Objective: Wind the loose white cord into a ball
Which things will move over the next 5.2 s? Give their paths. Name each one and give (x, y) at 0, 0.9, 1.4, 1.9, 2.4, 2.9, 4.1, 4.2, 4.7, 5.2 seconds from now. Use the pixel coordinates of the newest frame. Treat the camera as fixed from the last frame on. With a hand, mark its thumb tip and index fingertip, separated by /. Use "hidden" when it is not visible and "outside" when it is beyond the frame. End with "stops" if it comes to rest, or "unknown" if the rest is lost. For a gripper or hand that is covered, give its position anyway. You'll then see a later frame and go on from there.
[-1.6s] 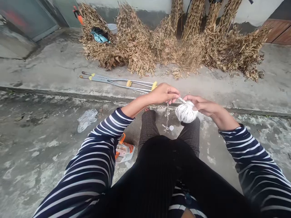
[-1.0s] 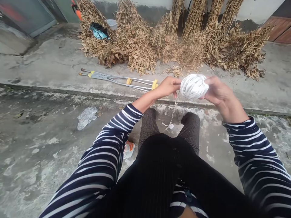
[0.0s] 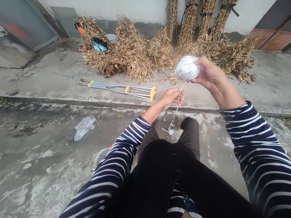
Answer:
ball of white cord: (188, 68) outside outside (182, 75) (183, 86) (190, 98) (188, 102) (189, 101) stops
left hand: (185, 90)/(183, 95) (165, 96)/(164, 99) (176, 80)/(175, 80) (185, 88)/(183, 87) (175, 96)/(176, 101) (177, 107)/(175, 105) (183, 114)/(183, 116) (182, 113)/(180, 116) (183, 108)/(181, 110) (177, 102)/(177, 107)

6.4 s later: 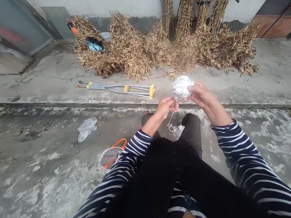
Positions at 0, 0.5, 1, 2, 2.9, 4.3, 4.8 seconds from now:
ball of white cord: (182, 87) (172, 97) (184, 80) (178, 78) (150, 22) (167, 53) (165, 51)
left hand: (178, 99)/(177, 102) (176, 85)/(175, 86) unknown
right hand: (184, 90)/(184, 85) (173, 107)/(176, 91) (180, 94)/(186, 75) (175, 92)/(175, 70) (162, 124)/(164, 129) (170, 85)/(171, 84) (170, 82)/(177, 83)

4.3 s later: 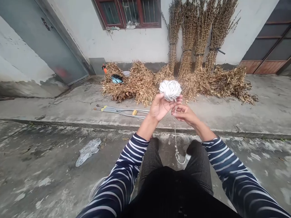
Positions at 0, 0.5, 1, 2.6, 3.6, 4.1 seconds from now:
ball of white cord: (170, 90) (169, 89) (169, 92) (156, 79) (167, 77) (166, 81)
left hand: (165, 90)/(174, 88) (163, 89)/(173, 87) (163, 91)/(172, 89) (144, 77)/(160, 77) (153, 77)/(166, 75) (157, 79)/(171, 79)
right hand: (173, 113)/(174, 111) (172, 111)/(179, 111) (167, 113)/(175, 114) (171, 140)/(167, 134) (167, 142)/(169, 143) (177, 114)/(171, 109)

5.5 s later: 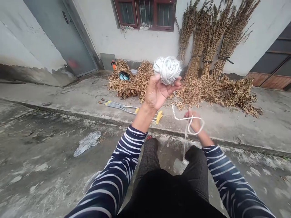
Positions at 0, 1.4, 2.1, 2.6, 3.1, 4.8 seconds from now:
ball of white cord: (167, 70) (180, 85) (183, 93) (179, 85) (183, 91) (177, 86)
left hand: (158, 67)/(170, 68) (172, 85)/(181, 84) (177, 92)/(185, 92) (170, 81)/(181, 85) (176, 89)/(185, 90) (172, 86)/(181, 87)
right hand: (186, 112)/(182, 119) (169, 126)/(172, 130) (176, 113)/(179, 116) (168, 143)/(173, 146) (182, 120)/(179, 120) (171, 142)/(171, 142)

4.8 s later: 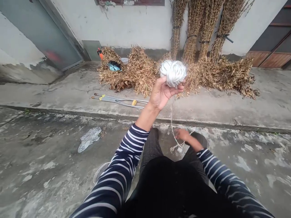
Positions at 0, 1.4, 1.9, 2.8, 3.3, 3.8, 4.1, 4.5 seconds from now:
ball of white cord: (173, 73) (195, 92) (202, 87) (196, 88) (201, 88) (199, 91) (199, 94) (194, 95)
left hand: (167, 72)/(178, 73) (187, 103)/(187, 104) (181, 112)/(183, 112) (187, 100)/(186, 95) (185, 108)/(184, 112) (188, 107)/(189, 108) (188, 108)/(187, 113) (183, 111)/(187, 112)
right hand: (171, 131)/(171, 131) (196, 91)/(196, 90) (205, 86)/(201, 85) (198, 86)/(196, 86) (203, 86)/(199, 84) (200, 89)/(200, 87) (200, 92)/(199, 91) (196, 93)/(195, 91)

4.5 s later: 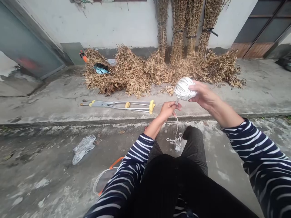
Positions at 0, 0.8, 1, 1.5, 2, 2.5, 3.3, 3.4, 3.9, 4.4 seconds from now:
ball of white cord: (186, 89) (184, 91) (180, 89) (181, 85) (183, 84) (182, 95) (175, 111) (175, 112) (179, 110) (180, 119)
left hand: (177, 107)/(180, 107) (176, 114)/(177, 117) (178, 115)/(180, 118) (192, 127)/(190, 131) (185, 118)/(186, 115) (180, 119)/(181, 122) (173, 107)/(178, 111) (173, 108)/(178, 112) (174, 109)/(175, 117) (173, 117)/(168, 122)
right hand: (186, 88)/(185, 85) (179, 99)/(183, 82) (178, 102)/(181, 79) (177, 97)/(180, 75) (180, 90)/(185, 75) (178, 102)/(180, 88) (173, 120)/(171, 108) (172, 122)/(171, 110) (180, 118)/(173, 106) (185, 124)/(173, 118)

